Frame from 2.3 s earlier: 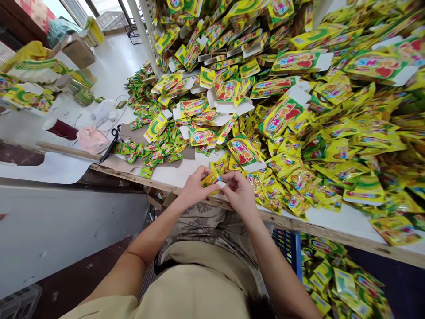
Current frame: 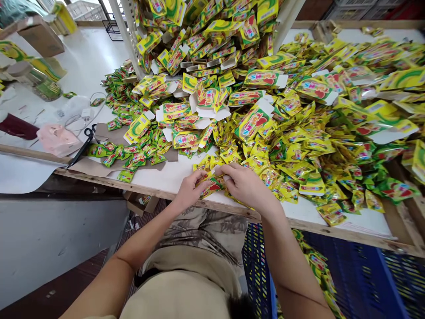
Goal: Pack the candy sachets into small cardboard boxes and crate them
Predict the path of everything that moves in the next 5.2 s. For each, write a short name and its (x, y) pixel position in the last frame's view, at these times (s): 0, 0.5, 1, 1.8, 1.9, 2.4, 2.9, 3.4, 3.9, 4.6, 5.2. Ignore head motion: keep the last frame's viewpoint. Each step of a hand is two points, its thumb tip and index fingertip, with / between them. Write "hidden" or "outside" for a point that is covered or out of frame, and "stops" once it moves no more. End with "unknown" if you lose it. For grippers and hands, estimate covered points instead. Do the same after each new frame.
bunch of yellow and green candy sachets: (215, 174) (208, 165) (204, 168) (209, 166) (209, 167) (205, 177) hidden hidden hidden hidden hidden
left hand: (212, 181)/(210, 178) (207, 178)/(206, 173) (206, 182)/(208, 171) (210, 171)/(204, 165) (211, 174)/(206, 164) (215, 185)/(214, 173) (215, 188)/(214, 177) (214, 191)/(213, 177) (206, 170)/(216, 172) (206, 179)/(207, 177) (208, 179)/(209, 177)
right hand: (228, 177)/(216, 175) (218, 169)/(208, 158) (214, 169)/(207, 162) (221, 171)/(217, 169) (221, 172)/(212, 167) (219, 179)/(209, 179) (219, 183)/(208, 179) (221, 179)/(212, 171) (217, 181)/(217, 176) (214, 181)/(212, 179) (216, 180)/(215, 178)

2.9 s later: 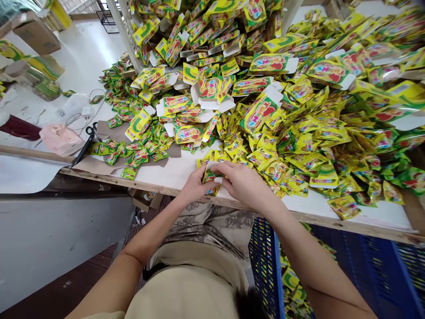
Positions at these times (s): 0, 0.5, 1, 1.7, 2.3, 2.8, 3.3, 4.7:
left hand: (219, 183)/(218, 172) (218, 187)/(216, 173) (209, 166)/(220, 167) (209, 175)/(210, 173) (212, 175)/(212, 173) (212, 179)/(210, 177) (192, 164)/(191, 160) (197, 173)/(190, 179)
right hand: (223, 178)/(211, 175) (225, 175)/(216, 167) (221, 177)/(221, 171) (218, 177)/(216, 175) (221, 176)/(219, 174) (217, 182)/(216, 177) unknown

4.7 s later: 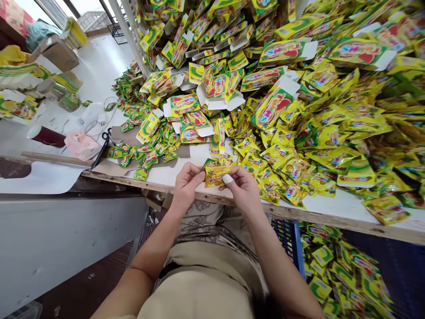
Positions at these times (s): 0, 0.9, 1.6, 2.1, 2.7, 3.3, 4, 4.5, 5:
bunch of yellow and green candy sachets: (216, 175) (217, 183) (218, 186) (220, 175) (222, 177) (256, 182) (257, 163) (237, 168) (227, 161)
small yellow-green candy box: (218, 135) (218, 135) (218, 135) (218, 135) (218, 135) (216, 151) (214, 167) (222, 175) (223, 174)
left hand: (206, 172)/(200, 178) (226, 189)/(223, 177) (228, 194)/(218, 175) (219, 177)/(216, 171) (218, 177)/(213, 172) (227, 138)/(235, 143) (227, 177)/(215, 162) (229, 178)/(222, 164) (236, 179)/(221, 161)
right hand: (222, 175)/(225, 177) (226, 182)/(224, 182) (220, 187)/(221, 178) (223, 180)/(229, 170) (224, 181)/(231, 174) (246, 182)/(252, 178) (247, 163)/(251, 159) (236, 171)/(238, 165) (238, 166)/(232, 152)

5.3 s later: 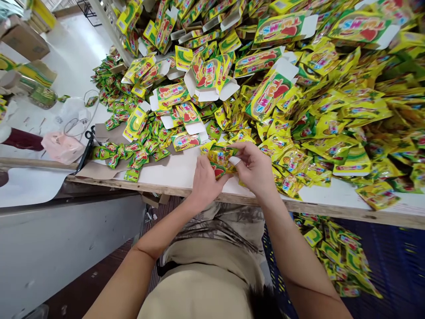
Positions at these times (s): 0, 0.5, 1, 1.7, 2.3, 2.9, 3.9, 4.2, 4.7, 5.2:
bunch of yellow and green candy sachets: (220, 157) (220, 160) (215, 160) (215, 161) (222, 168) (219, 165) hidden hidden hidden hidden
small yellow-green candy box: (217, 169) (218, 172) (213, 177) (213, 176) (217, 177) (215, 176) (216, 172) (216, 171) (214, 173) (212, 177)
left hand: (232, 174)/(214, 157) (231, 178)/(215, 153) (226, 176)/(220, 166) (229, 177)/(224, 166) (231, 182)/(225, 172) (229, 181)/(224, 171) (228, 178)/(224, 169) (227, 177)/(223, 170) (226, 183)/(221, 171) (223, 187)/(218, 177)
right hand: (233, 159)/(227, 148) (230, 162)/(229, 161) (232, 163)/(221, 159) (228, 167)/(218, 169) (238, 163)/(227, 163) (233, 158)/(223, 158) (232, 161)/(224, 157) (232, 163)/(220, 161) (233, 169)/(215, 165) (226, 173)/(211, 175)

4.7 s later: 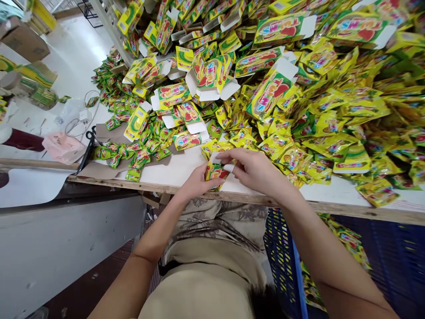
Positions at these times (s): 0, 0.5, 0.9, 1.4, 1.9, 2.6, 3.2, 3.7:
left hand: (228, 181)/(223, 170) (226, 186)/(220, 176) (224, 182)/(220, 171) (223, 179)/(218, 167) (214, 166)/(221, 164) (210, 165)/(210, 162) (216, 165)/(214, 162) (214, 167)/(214, 164)
right hand: (235, 168)/(217, 164) (228, 172)/(213, 174) (227, 169)/(213, 170) (226, 163)/(226, 159) (225, 175)/(225, 166) (220, 163)/(221, 164) (218, 165)/(220, 164) (223, 167)/(220, 166)

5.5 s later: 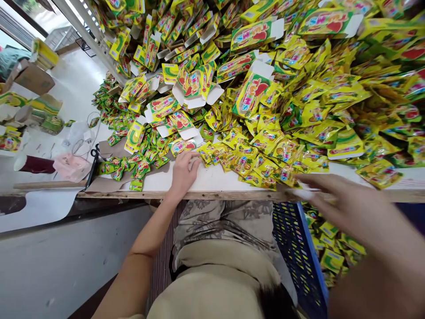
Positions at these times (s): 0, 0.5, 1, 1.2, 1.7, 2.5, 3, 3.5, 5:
bunch of yellow and green candy sachets: hidden hidden (234, 176) (230, 171) (203, 178) (212, 178) (210, 174) (206, 183) (218, 175)
left hand: (199, 161)/(200, 157) (171, 157)/(170, 152) (161, 149)/(156, 147) (161, 151)/(160, 149) (182, 174)/(178, 176) (201, 173)/(197, 176) (210, 175)/(207, 170) (218, 188)/(216, 177) (202, 166)/(196, 163)
right hand: (291, 190)/(277, 176) (225, 156)/(215, 153) (234, 165)/(231, 163) (234, 165)/(231, 163) (208, 178)/(212, 173) (216, 177)/(216, 171) (223, 174)/(215, 169) (215, 182)/(207, 187) (217, 178)/(219, 173)

